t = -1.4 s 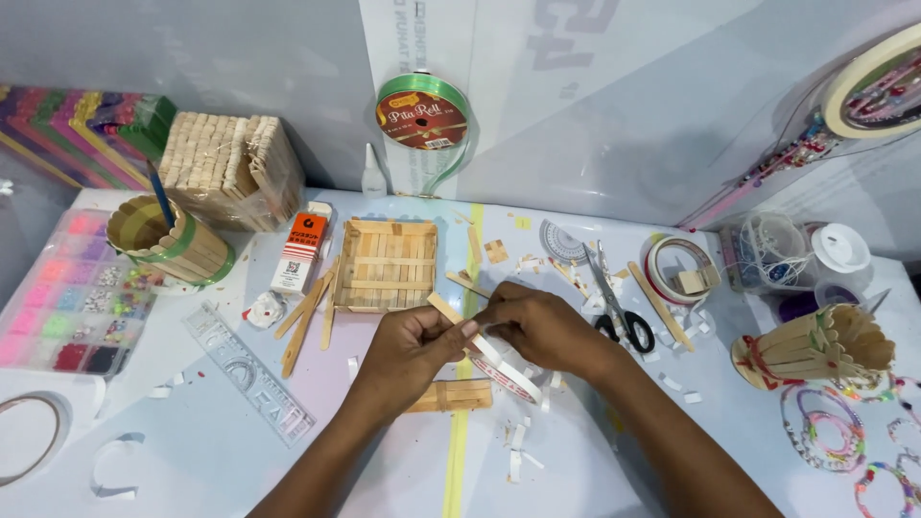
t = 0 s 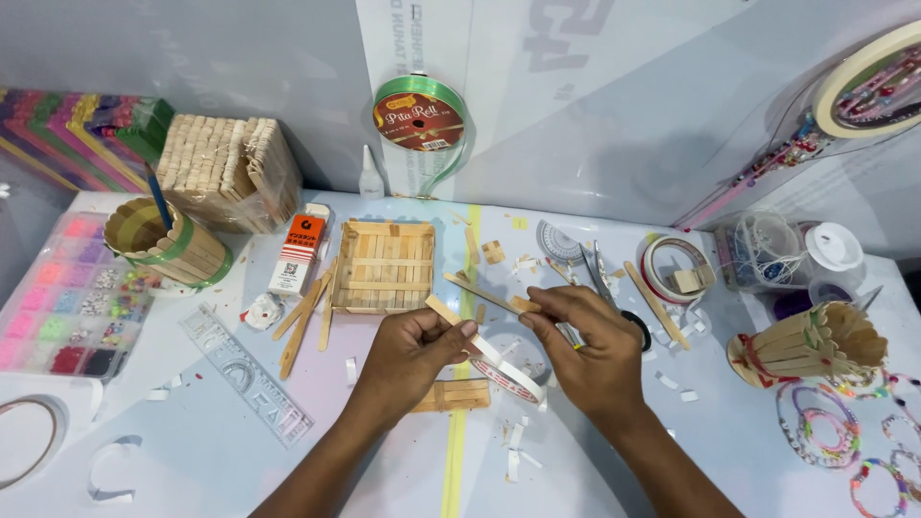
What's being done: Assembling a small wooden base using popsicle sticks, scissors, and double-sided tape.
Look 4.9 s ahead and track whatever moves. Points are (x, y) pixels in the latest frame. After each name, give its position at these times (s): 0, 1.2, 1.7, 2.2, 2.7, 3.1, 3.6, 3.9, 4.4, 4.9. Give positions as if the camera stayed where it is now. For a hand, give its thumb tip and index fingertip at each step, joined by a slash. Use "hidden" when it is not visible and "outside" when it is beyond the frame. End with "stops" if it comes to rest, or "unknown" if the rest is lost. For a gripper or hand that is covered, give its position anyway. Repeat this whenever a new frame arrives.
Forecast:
short cut popsicle stick piece: (525, 305) (488, 346) (486, 346) (486, 346) (487, 344) (486, 345) (486, 344) (489, 346) stops
left hand: (473, 326)/(476, 342) (474, 325)/(466, 356) (474, 323)/(466, 357) (474, 324)/(464, 355) (472, 324)/(458, 355) (473, 325)/(465, 352) (473, 323)/(474, 350) (485, 336)/(473, 361) stops
right hand: (528, 315)/(527, 292) (490, 361)/(499, 349) (488, 361)/(496, 347) (489, 361)/(497, 349) (491, 357)/(500, 344) (490, 358)/(497, 345) (487, 355)/(497, 342) (488, 355)/(494, 346) (485, 361)/(488, 343) (492, 359)/(500, 352)

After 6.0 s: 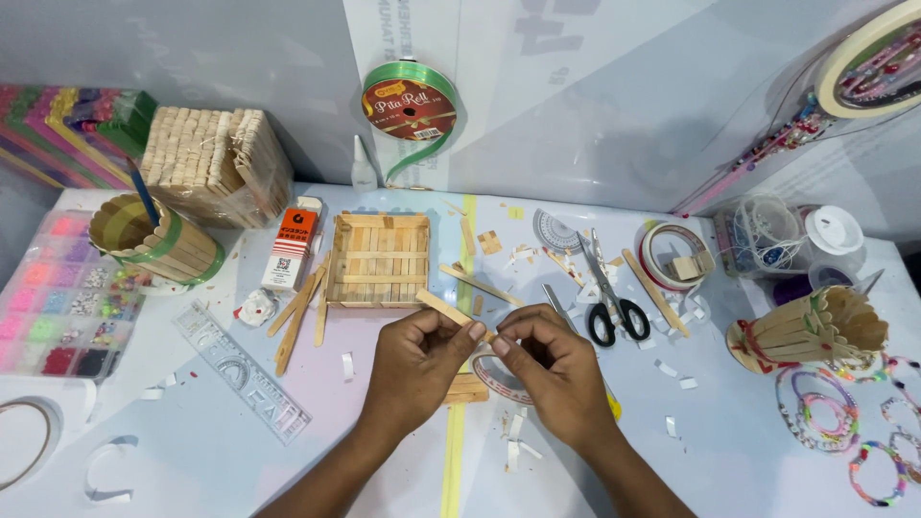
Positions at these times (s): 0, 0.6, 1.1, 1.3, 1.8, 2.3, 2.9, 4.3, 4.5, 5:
wooden popsicle stick strip: (442, 307) (445, 306) (442, 313) (435, 307) (428, 305) (416, 290) (425, 283) (441, 287) stops
thin white double-sided tape roll: (505, 378) (505, 386) (503, 386) (513, 370) (510, 352) (500, 341) (496, 352) (514, 357) (514, 356) (508, 361)
short cut popsicle stick piece: (486, 335) (484, 336) (483, 338) (484, 340) (479, 328) (460, 312) stops
short cut popsicle stick piece: (478, 305) (478, 305) (478, 305) (478, 305) (478, 305) (478, 305) (478, 305) hidden hidden (529, 285)
left hand: (481, 329)/(472, 349) (487, 332)/(488, 350) (484, 335)/(477, 350) (476, 327)/(463, 351) (478, 325)/(475, 345) (456, 304)/(448, 327) (464, 312)/(466, 326) (478, 330)/(476, 318) stops
right hand: (498, 343)/(496, 348) (499, 346)/(496, 351) (496, 349)/(495, 357) (484, 366)/(489, 344) (501, 355)/(505, 315) (512, 355)/(512, 307) (516, 380)/(503, 353) (465, 318)/(475, 319) (469, 303)/(456, 307) (529, 285)/(528, 286)

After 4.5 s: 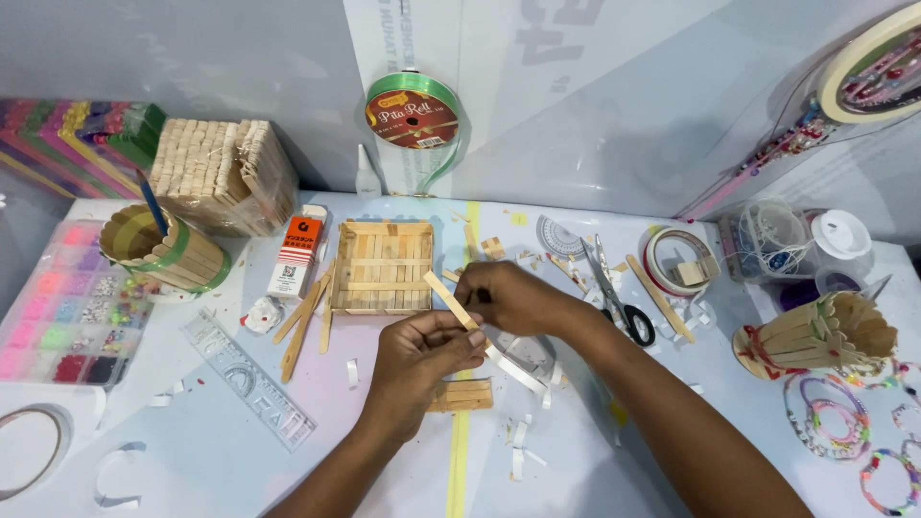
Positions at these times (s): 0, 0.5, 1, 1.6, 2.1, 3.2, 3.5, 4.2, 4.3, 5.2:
wooden popsicle stick strip: (445, 295) (443, 292) (441, 292) (431, 290) (424, 288) (422, 292) (413, 291) (410, 296) stops
thin white double-sided tape roll: (518, 363) (512, 368) (504, 364) (495, 354) (484, 363) (480, 364) (474, 362) (467, 367) stops
short cut popsicle stick piece: (472, 327) (468, 322) (466, 321) (458, 313) (452, 312) (449, 312) (440, 310) stops
short cut popsicle stick piece: hidden (532, 292) (515, 366) (504, 387) (503, 394) (514, 376) (494, 347) (471, 333) stops
left hand: (481, 337)/(480, 325) (480, 334)/(475, 326) (476, 331)/(471, 329) (470, 325)/(460, 324) (462, 321)/(450, 322) (460, 321)/(452, 324) (455, 316)/(446, 328) (455, 318)/(444, 327) (455, 319)/(441, 334) (450, 316)/(441, 323)
right hand: (473, 309)/(460, 313) (533, 291)/(532, 292) (519, 380)/(517, 352) (516, 394)/(509, 389) (516, 399)/(514, 399) (514, 390)/(513, 367) (496, 359)/(498, 341) (478, 345)/(483, 330) stops

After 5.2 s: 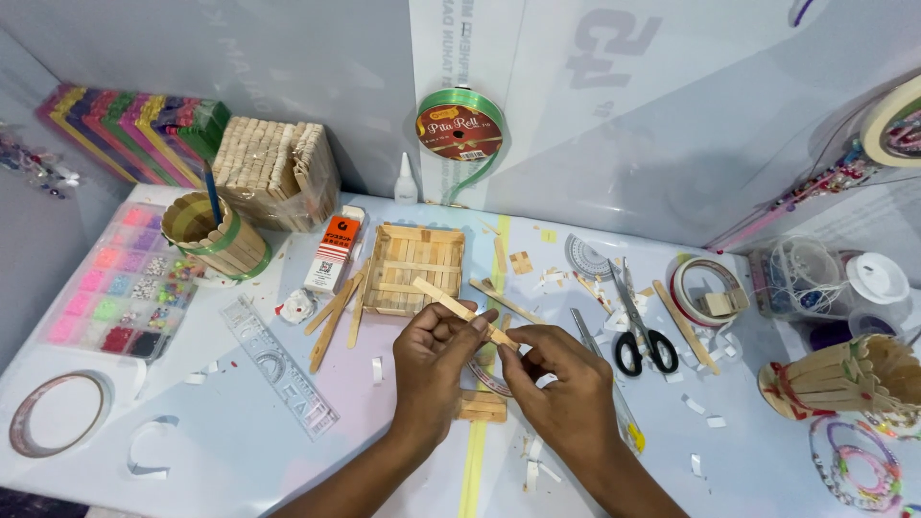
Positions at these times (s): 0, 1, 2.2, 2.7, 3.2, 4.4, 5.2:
thin white double-sided tape roll: (494, 370) (501, 371) (534, 361) (534, 361) (535, 362) (525, 379) (535, 358)
left hand: (483, 322)/(474, 328) (496, 331)/(474, 340) (494, 323)/(468, 276) (495, 322)/(465, 273) (495, 322)/(462, 272) (504, 333)/(472, 280) (507, 333)/(497, 326)

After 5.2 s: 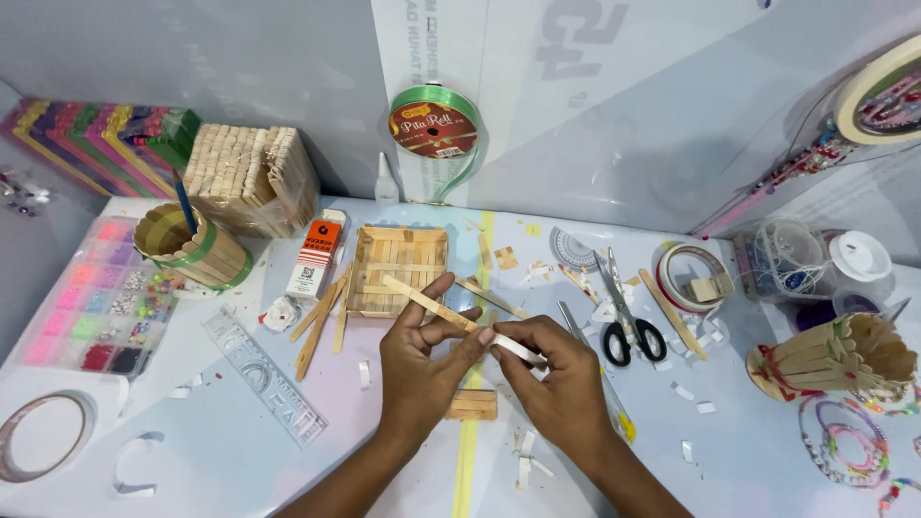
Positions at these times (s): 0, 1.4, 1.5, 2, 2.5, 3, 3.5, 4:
wooden popsicle stick strip: (417, 296) (398, 287) (397, 288) (398, 291) stops
thin white double-sided tape roll: (518, 354) (491, 333) (492, 335) (495, 336) stops
short cut popsicle stick piece: (448, 315) (428, 298) (428, 300) stops
short cut popsicle stick piece: (471, 328) (448, 306) (448, 306) (449, 309) (452, 312) stops
short cut popsicle stick piece: (475, 377) hidden hidden hidden (509, 363) (529, 332) (525, 327) (522, 325)
left hand: (488, 331)/(478, 324) (458, 305)/(428, 272) (460, 307)/(430, 273) (462, 312)/(432, 275) (467, 317)/(438, 278) stops
right hand: (499, 349)/(491, 336) (479, 381)/(471, 354) (479, 374)/(470, 358) (482, 374)/(486, 380) (511, 369)/(516, 369) (535, 335)/(535, 333) (533, 342)/(535, 320) (531, 340)/(532, 318)

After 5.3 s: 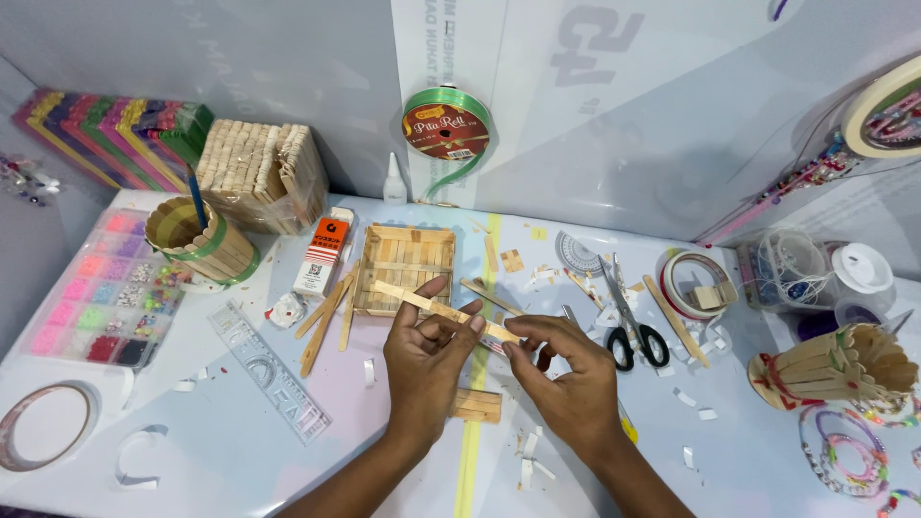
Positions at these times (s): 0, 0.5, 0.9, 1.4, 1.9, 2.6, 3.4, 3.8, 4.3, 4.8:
wooden popsicle stick strip: (412, 296) (414, 296) (414, 293) (420, 294) (424, 294) (427, 293) (419, 280) (431, 276) (426, 287) (429, 293)
thin white double-sided tape roll: (501, 345) (503, 346) (509, 350) (523, 352) (529, 354) (529, 354) (514, 359) (517, 364) (528, 353) (529, 357)
left hand: (479, 322)/(448, 283) (486, 326)/(467, 324) (486, 324)/(461, 297) (484, 322)/(453, 283) (480, 317)/(446, 277) (480, 317)/(438, 270) (497, 334)/(463, 288) (502, 333)/(497, 349) (484, 320)/(471, 343) (504, 336)/(504, 333)

